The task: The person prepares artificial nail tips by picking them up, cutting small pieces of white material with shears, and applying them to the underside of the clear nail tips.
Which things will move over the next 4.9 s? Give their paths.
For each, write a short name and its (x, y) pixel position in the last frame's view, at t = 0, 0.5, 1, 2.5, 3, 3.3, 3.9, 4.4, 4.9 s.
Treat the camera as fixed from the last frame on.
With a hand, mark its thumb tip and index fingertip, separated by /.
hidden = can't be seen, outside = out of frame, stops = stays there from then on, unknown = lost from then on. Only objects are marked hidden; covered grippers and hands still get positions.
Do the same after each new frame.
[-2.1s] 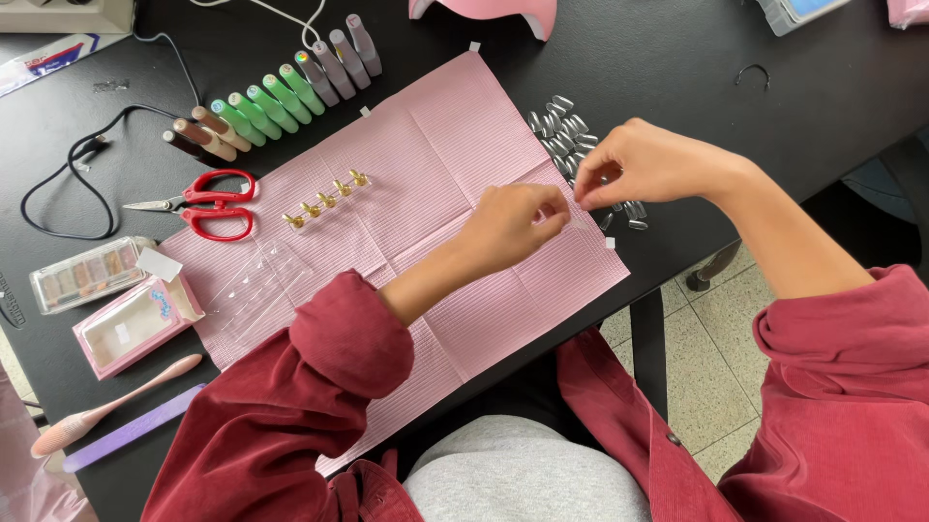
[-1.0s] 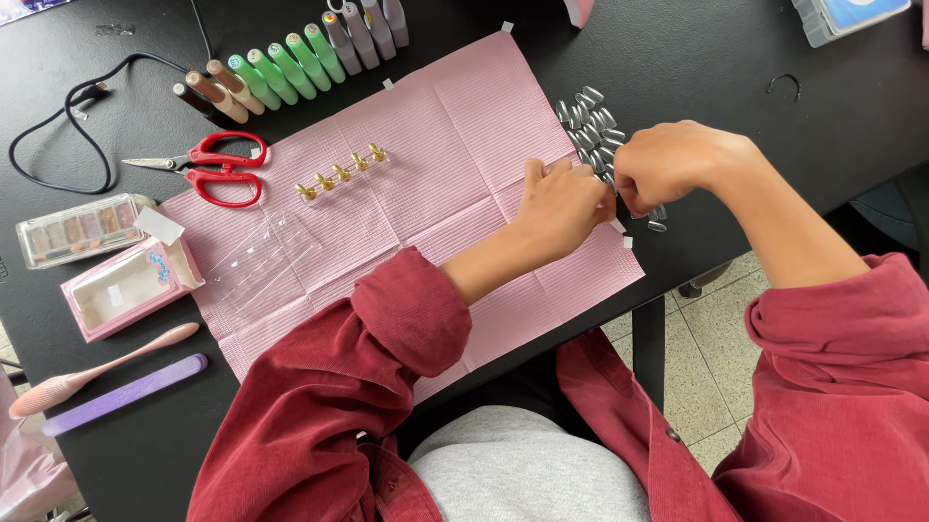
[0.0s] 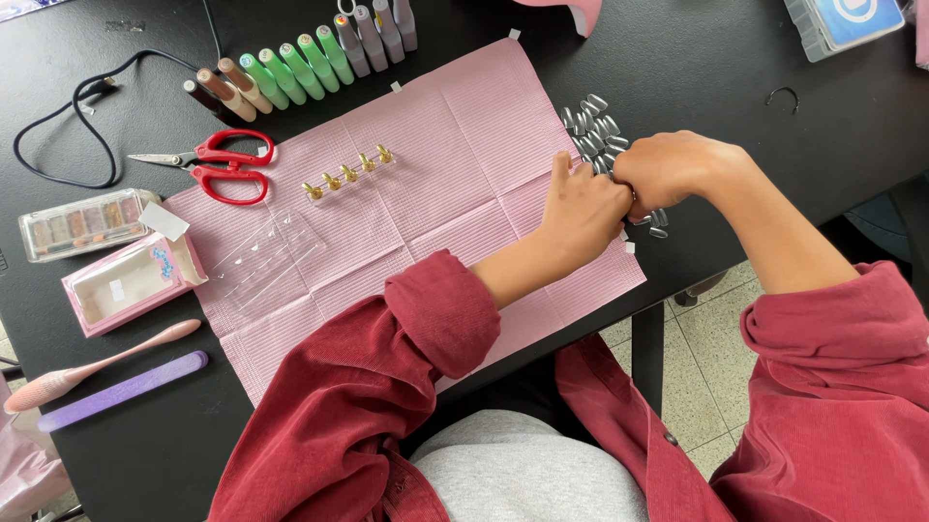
left hand: (616, 222)/(612, 209) (602, 230)/(599, 223) (606, 262)/(608, 232) (603, 275)/(619, 237) stops
right hand: (634, 216)/(636, 202) (627, 223)/(641, 211) (623, 226)/(638, 213) (623, 220)/(619, 207) (626, 225)/(621, 208) (625, 227)/(625, 208) (623, 232)/(634, 213) (622, 225)/(632, 215) (626, 236)/(631, 214)

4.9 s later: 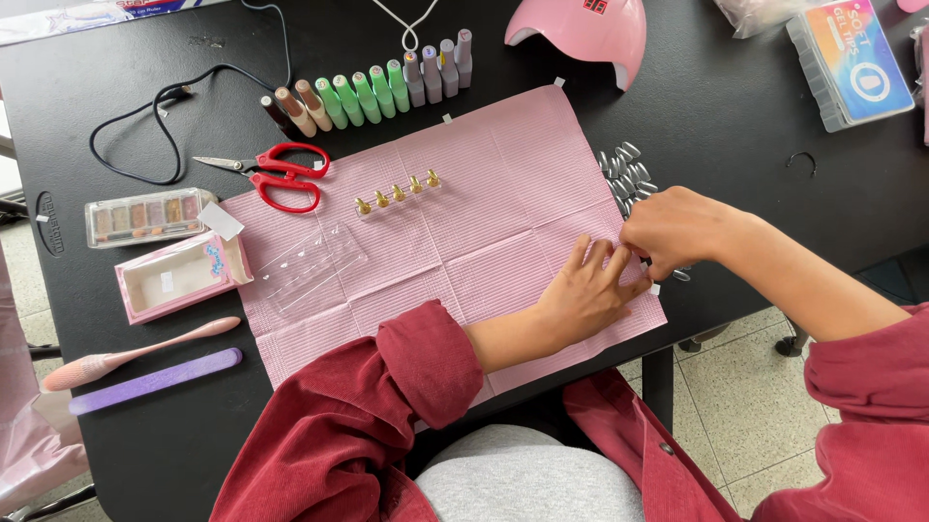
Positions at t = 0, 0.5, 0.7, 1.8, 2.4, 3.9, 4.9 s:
left hand: (628, 311)/(644, 280) (627, 312)/(647, 280) (632, 314)/(646, 282) (643, 331)/(652, 293) (608, 295)/(596, 260) (427, 144)/(437, 144) (307, 180)/(316, 181)
right hand: (652, 273)/(658, 252) (650, 262)/(659, 252) (657, 265)/(662, 255) (660, 271)/(654, 253) (598, 195)/(626, 199) (458, 112)/(462, 117) (393, 142)/(384, 146)

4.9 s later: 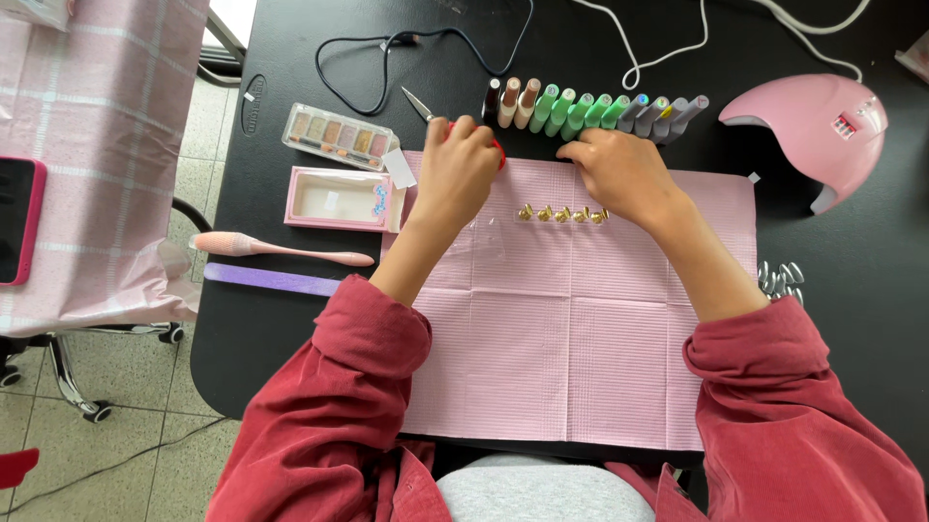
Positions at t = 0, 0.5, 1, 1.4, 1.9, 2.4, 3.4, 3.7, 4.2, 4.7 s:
red-handled scissors: (456, 136) (456, 134) (447, 157) (435, 132) stops
pink window box: (344, 200) (344, 200) (344, 200) (343, 196) (358, 176) (498, 158) (506, 153) (526, 160) stops
clear plastic tray: (467, 239) (467, 239) (467, 239) (454, 247) (494, 223) (606, 163) (615, 160) (610, 169) (529, 162) hidden
left hand: (482, 159)/(489, 164) (482, 157)/(483, 162) (441, 142)/(460, 153) (356, 226)/(367, 182) (385, 225)/(362, 154) (515, 204)/(518, 127) (515, 200)/(520, 114) (541, 209)/(547, 123) (532, 211)/(536, 123) (541, 214)/(546, 119)
right hand: (579, 161)/(567, 160) (586, 172)/(576, 170) (481, 270)/(468, 216) (491, 260)/(464, 207) (531, 244)/(499, 184) (616, 212)/(616, 146) (617, 204)/(614, 137) (578, 217)/(563, 120) (567, 186)/(559, 145) (568, 168)/(572, 130)

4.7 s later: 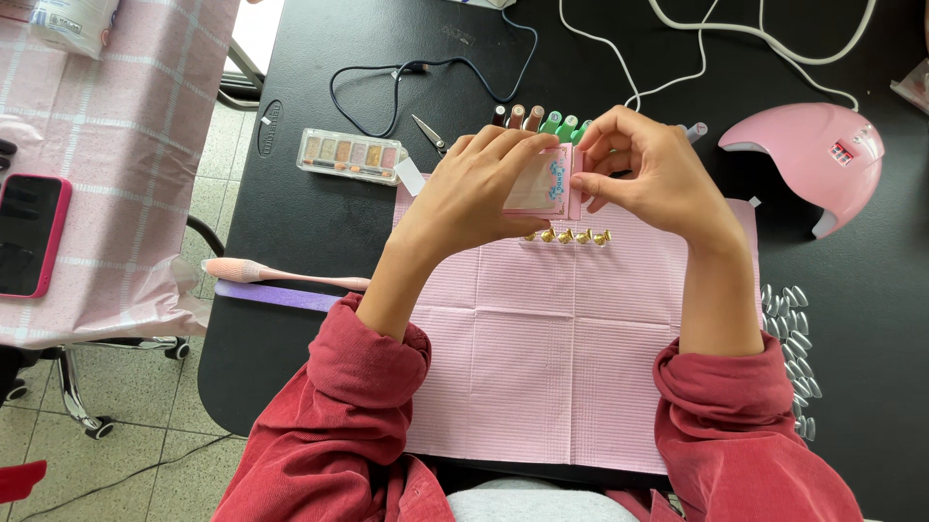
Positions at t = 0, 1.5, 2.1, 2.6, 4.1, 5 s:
pink window box: (525, 181) (515, 220) (518, 222) (527, 219) (343, 209) (335, 208)
left hand: (546, 233)/(551, 142) (528, 267)/(539, 194) (530, 272)/(538, 198) (532, 266)/(552, 193) (386, 239)/(376, 202) (391, 181)/(427, 175)
right hand: (572, 188)/(576, 152) (555, 225)/(563, 189) (556, 229)/(563, 202) (561, 219)/(573, 183) (400, 226)/(395, 188) (586, 235)/(571, 211)

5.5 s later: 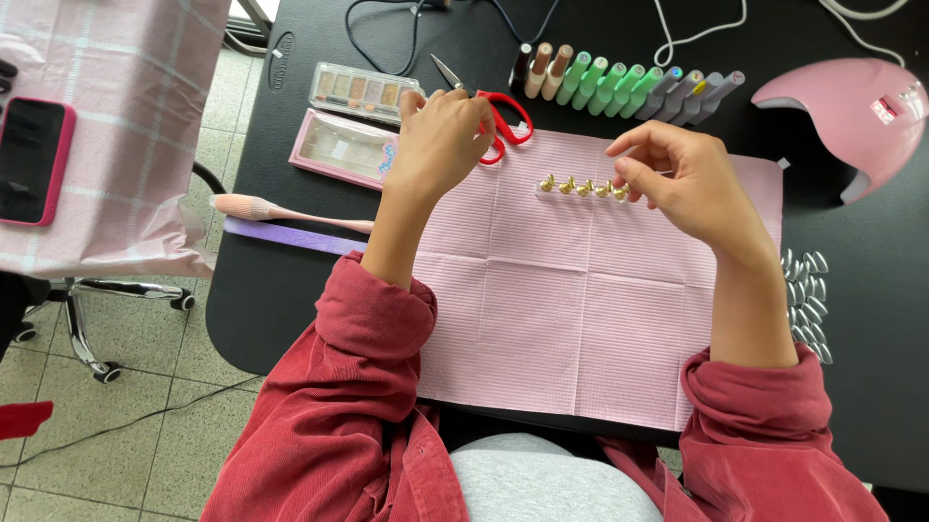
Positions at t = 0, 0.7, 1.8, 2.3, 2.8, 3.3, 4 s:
red-handled scissors: (483, 113) (483, 113) (483, 113) (483, 113) (486, 112) (496, 114) (585, 191)
left hand: (472, 133)/(481, 138) (534, 191)/(531, 157) (545, 196)/(541, 177) (527, 186)/(533, 165) (488, 168)/(491, 155) (508, 98)/(500, 111) (626, 192)/(610, 202)
right hand: (615, 167)/(608, 162) (583, 202)/(599, 166) (565, 201)/(563, 177) (553, 205)/(560, 166) (573, 174)/(571, 160) (592, 142)/(586, 138) (580, 193)/(581, 131)

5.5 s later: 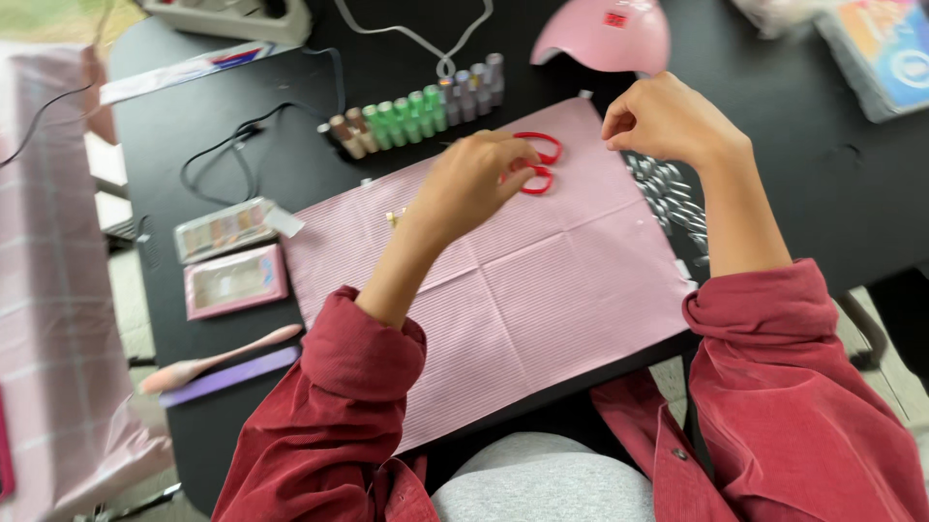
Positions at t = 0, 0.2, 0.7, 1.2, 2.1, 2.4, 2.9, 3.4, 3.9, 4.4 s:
clear nail tip: hidden hidden hidden (628, 159) (526, 148) (393, 159) (393, 184) (388, 189) (384, 193) (356, 186)
clear nail tip: hidden hidden (641, 154) (644, 158) (599, 146) (459, 162) (411, 183) (413, 182) (423, 178) (418, 169)
left hand: (530, 176)/(536, 164) (603, 177)/(608, 168) (626, 176)/(620, 153) (631, 172)/(628, 160) (530, 158)/(523, 147) (389, 171)/(387, 162) (389, 188)/(395, 179) (378, 190)/(385, 184) (386, 202)/(383, 187) (372, 197)/(374, 183)
right hand: (615, 150)/(611, 143) (654, 158)/(653, 151) (644, 165)/(648, 148) (645, 160)/(648, 154) (607, 148)/(604, 145) (465, 167)/(464, 160) (418, 193)/(414, 184) (419, 185)/(418, 182) (426, 180)/(423, 174) (427, 172)/(418, 172)

